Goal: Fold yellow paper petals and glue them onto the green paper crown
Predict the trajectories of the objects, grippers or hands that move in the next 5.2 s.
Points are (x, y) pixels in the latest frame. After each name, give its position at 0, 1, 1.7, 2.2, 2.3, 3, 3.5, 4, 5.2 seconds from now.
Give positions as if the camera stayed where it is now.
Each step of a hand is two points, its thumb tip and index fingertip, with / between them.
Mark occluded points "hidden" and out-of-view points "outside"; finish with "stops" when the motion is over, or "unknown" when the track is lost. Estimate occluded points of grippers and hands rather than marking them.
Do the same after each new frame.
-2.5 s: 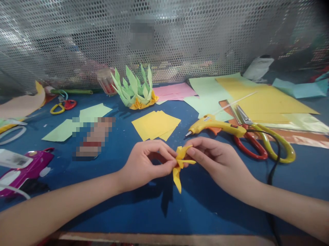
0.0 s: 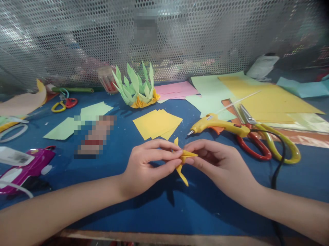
folded yellow paper petal: (182, 159) (182, 161) (182, 158) (183, 160) (183, 158) (184, 158) (176, 144) (176, 143) (180, 158)
left hand: (179, 160)/(185, 161) (180, 163)/(183, 162) (178, 159)/(177, 158) (177, 158)/(177, 160) (178, 157)/(176, 159) (177, 155)/(178, 160) (179, 152)/(175, 143) (176, 146)/(166, 143) (187, 167)/(181, 161)
right hand: (184, 160)/(184, 156) (185, 160)/(186, 161) (188, 158)/(190, 158) (186, 156)/(188, 158) (187, 154)/(188, 156) (187, 153)/(190, 155) (188, 148)/(189, 148) (185, 150)/(183, 148) (186, 161)/(185, 153)

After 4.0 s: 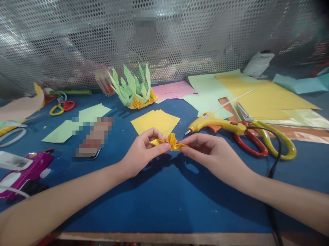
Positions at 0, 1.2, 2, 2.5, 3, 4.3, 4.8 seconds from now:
folded yellow paper petal: (171, 143) (176, 158) (179, 160) (176, 160) (174, 158) (175, 146) (180, 151)
left hand: (171, 145)/(162, 143) (183, 166)/(177, 160) (175, 164)/(180, 167) (177, 162)/(177, 164) (180, 163)/(177, 152) (178, 156)/(170, 143) (179, 156)/(173, 154)
right hand: (180, 149)/(179, 148) (181, 160)/(181, 153) (191, 169)/(180, 176) (186, 162)/(181, 163) (180, 156)/(176, 145) (177, 153)/(178, 148) (178, 156)/(176, 152)

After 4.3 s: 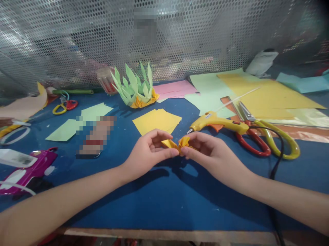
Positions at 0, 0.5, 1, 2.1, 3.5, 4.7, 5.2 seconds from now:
folded yellow paper petal: (178, 144) (183, 149) (183, 148) (183, 148) (185, 151) (178, 143) (181, 154)
left hand: (180, 154)/(172, 141) (181, 154)/(176, 153) (182, 157)/(174, 151) (181, 154)/(173, 150) (183, 157)/(175, 156) (174, 141)/(171, 145) (178, 153)/(176, 150)
right hand: (180, 151)/(181, 147) (180, 154)/(178, 151) (181, 152)/(180, 150) (183, 154)/(182, 150) (181, 161)/(180, 145) (186, 147)/(185, 145) (187, 159)/(192, 154)

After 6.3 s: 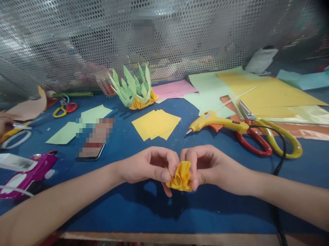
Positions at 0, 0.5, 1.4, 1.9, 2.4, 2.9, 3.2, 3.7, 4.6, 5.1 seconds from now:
folded yellow paper petal: (180, 178) (180, 160) (177, 152) (170, 154) (170, 149) (173, 152) (173, 152) (174, 153) (183, 147) (182, 146)
left hand: (174, 179)/(172, 176) (172, 158)/(173, 155) (176, 164)/(181, 135) (178, 165)/(177, 149) (175, 156)/(177, 152) (179, 160)/(180, 158) (179, 159)/(180, 158) (178, 159)/(181, 157) (183, 166)/(175, 150) (181, 160)/(179, 155)
right hand: (189, 189)/(197, 181) (184, 172)/(188, 165) (190, 155)/(188, 162) (185, 159)/(181, 158) (192, 158)/(183, 163) (199, 156)/(187, 165) (197, 154)/(186, 159) (191, 155)/(187, 163) (197, 143)/(208, 150) (198, 146)/(209, 153)

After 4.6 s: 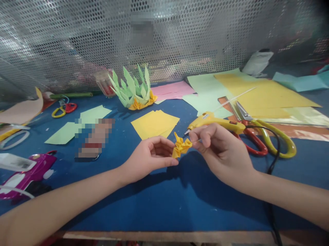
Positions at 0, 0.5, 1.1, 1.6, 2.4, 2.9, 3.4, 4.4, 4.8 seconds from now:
folded yellow paper petal: (181, 146) (180, 145) (179, 147) (181, 144) (179, 147) (179, 150) (180, 136) (194, 158) (199, 161)
left hand: (181, 165)/(173, 150) (179, 159)/(178, 154) (176, 157)/(174, 156) (179, 160)/(176, 153) (177, 159)/(172, 156) (180, 163)/(168, 159) (173, 150)/(170, 144) (177, 160)/(177, 158) (179, 160)/(176, 160)
right hand: (195, 142)/(205, 149) (195, 146)/(206, 152) (198, 152)/(203, 164) (194, 151)/(202, 160) (194, 151)/(200, 163) (198, 152)/(202, 163) (199, 137)/(200, 140) (186, 160)/(187, 160) (187, 157)/(181, 161)

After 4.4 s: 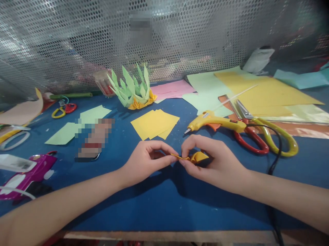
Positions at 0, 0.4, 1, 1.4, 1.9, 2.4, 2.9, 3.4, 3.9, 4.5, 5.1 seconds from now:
folded yellow paper petal: (194, 158) (198, 161) (199, 168) (196, 166) (194, 165) (185, 157) (177, 154) (169, 145) (169, 150) (170, 152) (165, 144)
left hand: (177, 159)/(176, 157) (179, 160)/(176, 160) (178, 162)/(179, 158) (178, 166)/(179, 159) (173, 156)/(181, 154) (168, 153)/(166, 156) (167, 154)/(165, 146) (173, 156)/(172, 138) (173, 163)/(174, 147) (174, 163)/(175, 149) (166, 151)/(169, 138)
right hand: (186, 160)/(186, 159) (187, 157)/(180, 161) (187, 160)/(182, 165) (188, 161)/(183, 167) (193, 158)/(182, 162) (192, 153)/(194, 159) (190, 149)/(190, 158) (195, 146)/(184, 153) (181, 155)/(179, 151) (182, 152)/(183, 158) (204, 126)/(218, 124)

